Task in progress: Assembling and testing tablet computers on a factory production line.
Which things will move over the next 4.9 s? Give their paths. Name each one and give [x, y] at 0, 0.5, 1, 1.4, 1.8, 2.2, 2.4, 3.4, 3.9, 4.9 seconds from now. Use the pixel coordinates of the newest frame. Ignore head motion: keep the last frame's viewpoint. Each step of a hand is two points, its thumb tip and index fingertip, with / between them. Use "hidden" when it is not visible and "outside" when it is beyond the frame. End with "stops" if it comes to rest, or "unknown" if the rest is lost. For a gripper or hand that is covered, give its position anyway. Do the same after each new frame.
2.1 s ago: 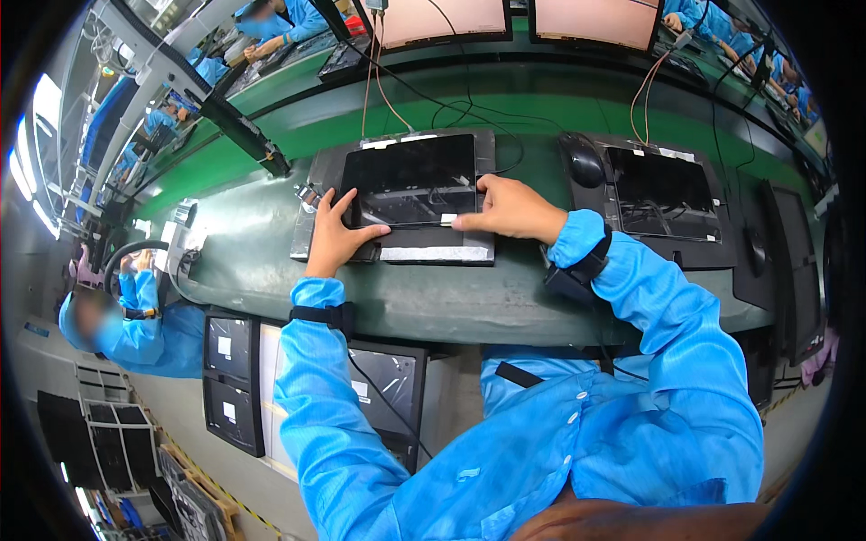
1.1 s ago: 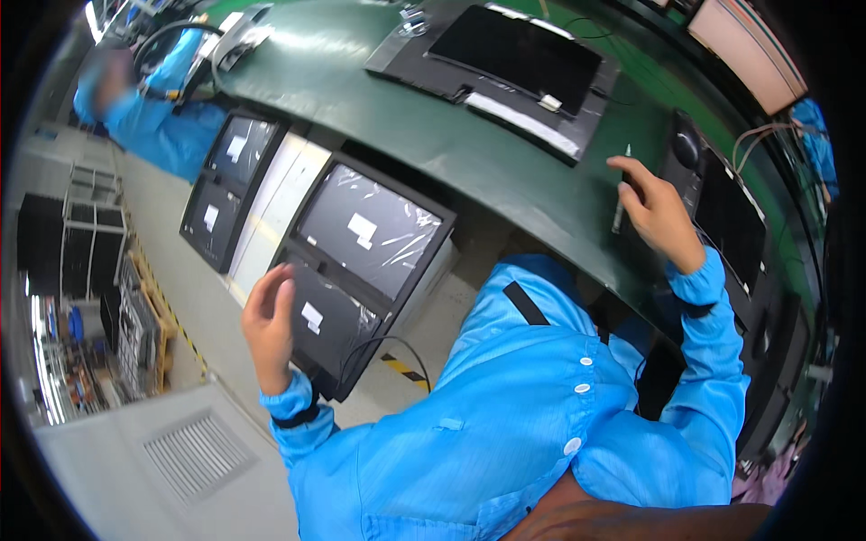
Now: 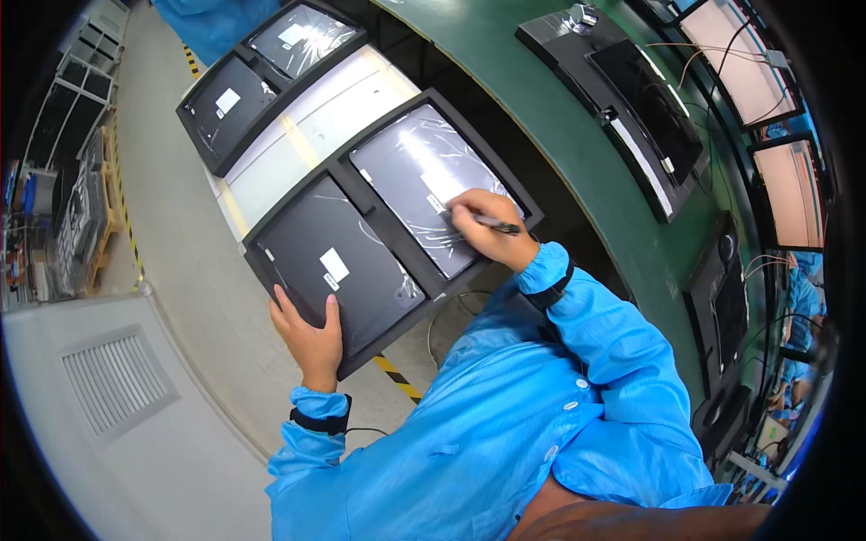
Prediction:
black pen: [487, 223] [374, 294] [477, 272] [678, 225] stops
black foam tray: [713, 452] [713, 452] [713, 452] [713, 452] [713, 452] [721, 454] [749, 426] [364, 215] [404, 209] [404, 209]
left hand: [327, 300]/[275, 287] [321, 300]/[282, 283] [308, 300]/[270, 283] [539, 281]/[551, 250] [657, 290]/[671, 285] [666, 325]/[679, 315] [653, 309]/[659, 274] [270, 308]/[262, 287] [345, 231]/[321, 202] [729, 322]/[720, 315]
right hand: [455, 213]/[450, 210] [351, 299]/[350, 291] [460, 266]/[449, 245] [658, 251]/[665, 255] [699, 433]/[705, 439] [681, 490]/[682, 494] [674, 462]/[682, 464] [481, 240]/[505, 182] [519, 296]/[519, 251] [679, 367]/[678, 368]

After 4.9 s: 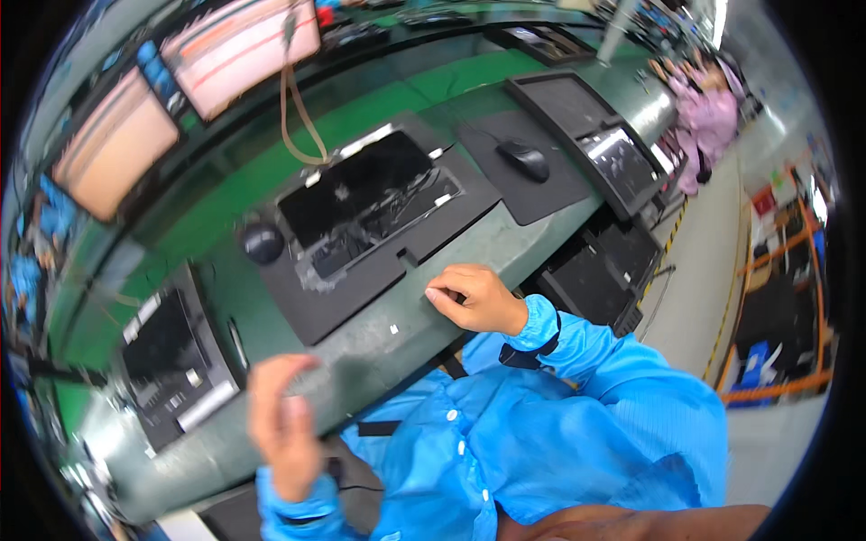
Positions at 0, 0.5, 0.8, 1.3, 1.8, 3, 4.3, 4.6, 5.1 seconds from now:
black tablet with protective film: hidden hidden hidden hidden hidden hidden hidden [543, 54] [568, 95]
black foam tray with a tablet: [589, 138] [589, 138] [589, 138] [592, 143] [660, 197] [613, 263] stops
black foam tray with a tablet: [545, 43] [545, 43] [545, 43] [545, 43] [545, 43] [545, 43] [511, 39] [543, 79] [590, 117]
right hand: [434, 293]/[437, 292] [487, 348]/[486, 346] [585, 256]/[589, 256] [652, 185]/[639, 196] [684, 271]/[679, 260] [589, 309]/[567, 299] [526, 61]/[522, 53] [601, 119]/[590, 108] [592, 166]/[595, 152]

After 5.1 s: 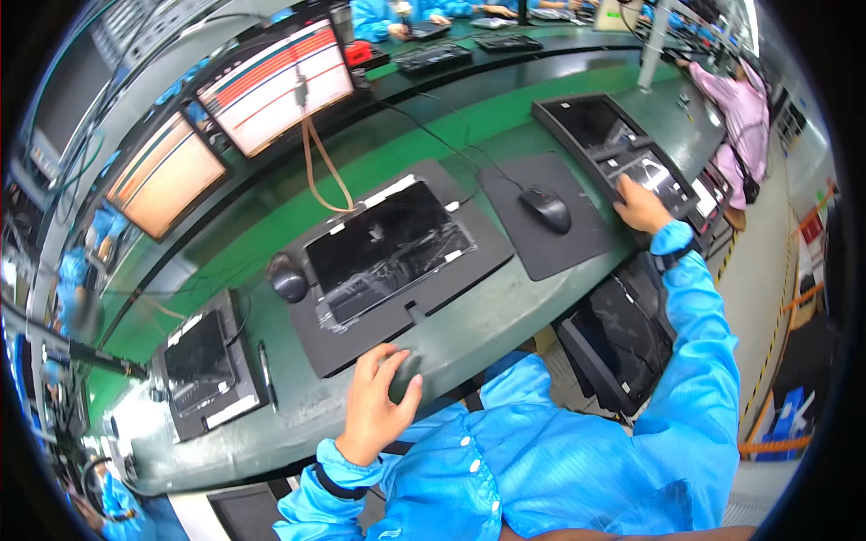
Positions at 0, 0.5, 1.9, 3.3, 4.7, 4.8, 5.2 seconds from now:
black tablet with protective film: [387, 252] [381, 250] [132, 435] [159, 444] stops
black tablet with protective film: [595, 124] [595, 124] [595, 124] [589, 136] [278, 397] [280, 402] [353, 442]
black foam tray with a tablet: [616, 153] [612, 176] stops
black cable with silver plug: [453, 206] [462, 199] [448, 322] [448, 322] [383, 386] [367, 397] [374, 399]
left hand: [409, 379]/[403, 355] [408, 309]/[377, 276] [157, 444]/[152, 446] [357, 384]/[356, 382] [266, 424]/[269, 408] [265, 428]/[270, 410] [351, 475]/[341, 449]
right hand: [619, 206]/[622, 191] [466, 204]/[456, 193] [509, 208]/[515, 173] [616, 129]/[620, 135] [403, 388]/[391, 373] [389, 397]/[376, 384] [413, 374]/[379, 387]

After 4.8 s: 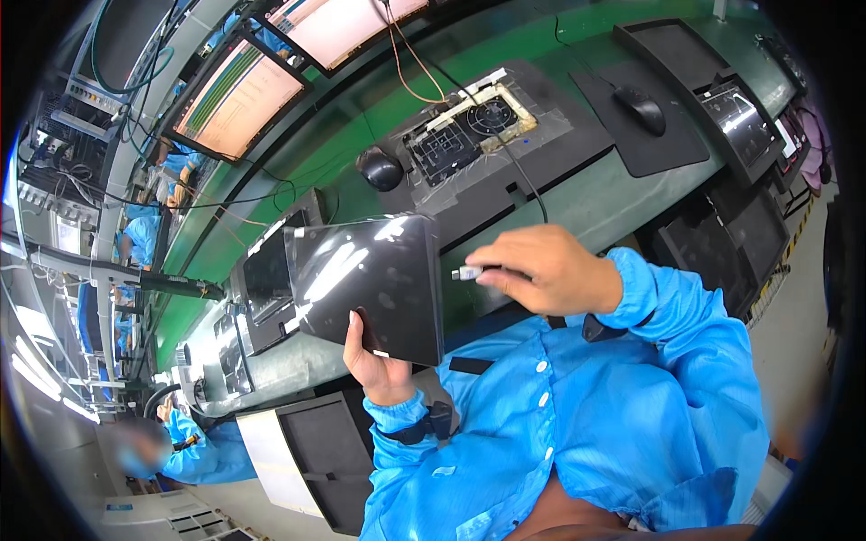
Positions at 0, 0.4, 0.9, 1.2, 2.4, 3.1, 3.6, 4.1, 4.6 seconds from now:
black tablet with protective film: [369, 288] [443, 334] [463, 338] [467, 341] [481, 131] [473, 136] [471, 143] [478, 132] [478, 132]
black cable with silver plug: [468, 273] [478, 269] [477, 284] [474, 286] [557, 104] [547, 94] stops
left hand: [350, 320]/[357, 300] [435, 375]/[427, 347] [443, 377]/[438, 358] [448, 375]/[442, 363] [465, 202]/[419, 160] [466, 206]/[434, 171] [477, 201]/[441, 169] [335, 287]/[294, 272] [269, 320]/[256, 304]
right hand: [491, 275]/[479, 258] [520, 246]/[485, 254] [515, 270]/[489, 275] [517, 279]/[498, 282] [546, 103]/[539, 110] [557, 154]/[546, 122] [466, 130]/[455, 111] [344, 232]/[340, 219] [307, 225]/[298, 201]

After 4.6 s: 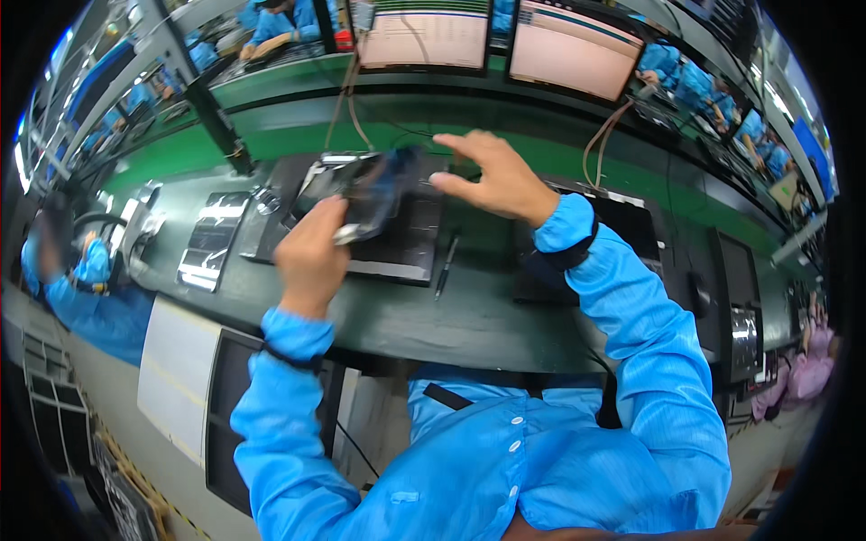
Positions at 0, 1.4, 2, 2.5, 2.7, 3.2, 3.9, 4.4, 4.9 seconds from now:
black tablet with protective film: [375, 193] [273, 384] stops
black tablet with protective film: [212, 241] [217, 227] [207, 253] [209, 300] [209, 307] [290, 330] [404, 381] [395, 343] [384, 197]
black cable with black plug: hidden [466, 233] [454, 243] [468, 229] [474, 250] [492, 291] [508, 355] [448, 286] [464, 199]
left hand: [329, 229]/[336, 203] [210, 231]/[180, 229] [194, 266]/[180, 280] [188, 313]/[195, 307] [190, 328]/[195, 326] [292, 388]/[273, 362] [356, 410]/[351, 395] [340, 382]/[332, 365] [335, 240]/[304, 177]
right hand: [456, 182]/[459, 154] [518, 210]/[529, 179] [469, 262]/[458, 238] [484, 241]/[481, 226] [484, 266]/[478, 247] [508, 298]/[500, 284] [526, 339]/[507, 345] [491, 345]/[514, 319] [431, 208]/[428, 204]

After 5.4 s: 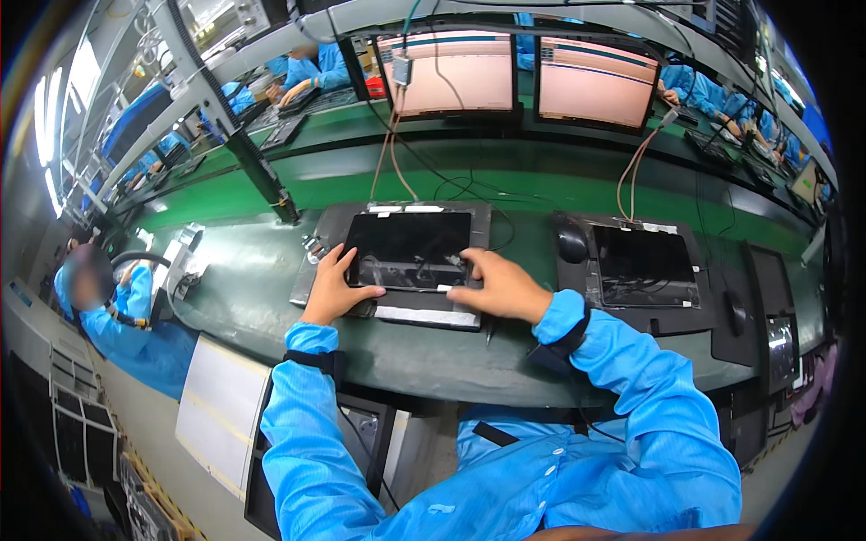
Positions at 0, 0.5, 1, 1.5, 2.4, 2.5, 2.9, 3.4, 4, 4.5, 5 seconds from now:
black pen: [501, 320] [497, 324] [455, 393] [336, 439] [342, 436] [342, 440] [361, 427] [516, 321] [502, 343] stops
left hand: [380, 294]/[352, 250] [374, 318]/[350, 280] [330, 517]/[304, 503] [389, 506]/[346, 488] [388, 505]/[346, 488] [388, 505]/[346, 487] [387, 505]/[346, 489] [447, 464]/[433, 445] [526, 362]/[523, 325] [533, 365]/[528, 325] [530, 376]/[530, 332]
right hand: [455, 291]/[467, 259] [495, 316]/[486, 302] [469, 378]/[463, 373] [341, 441]/[331, 434] [339, 452]/[341, 446] [340, 454]/[340, 448] [337, 440]/[335, 431] [521, 348]/[536, 342] [608, 382]/[613, 382] [598, 381]/[605, 382] [600, 384]/[606, 383]

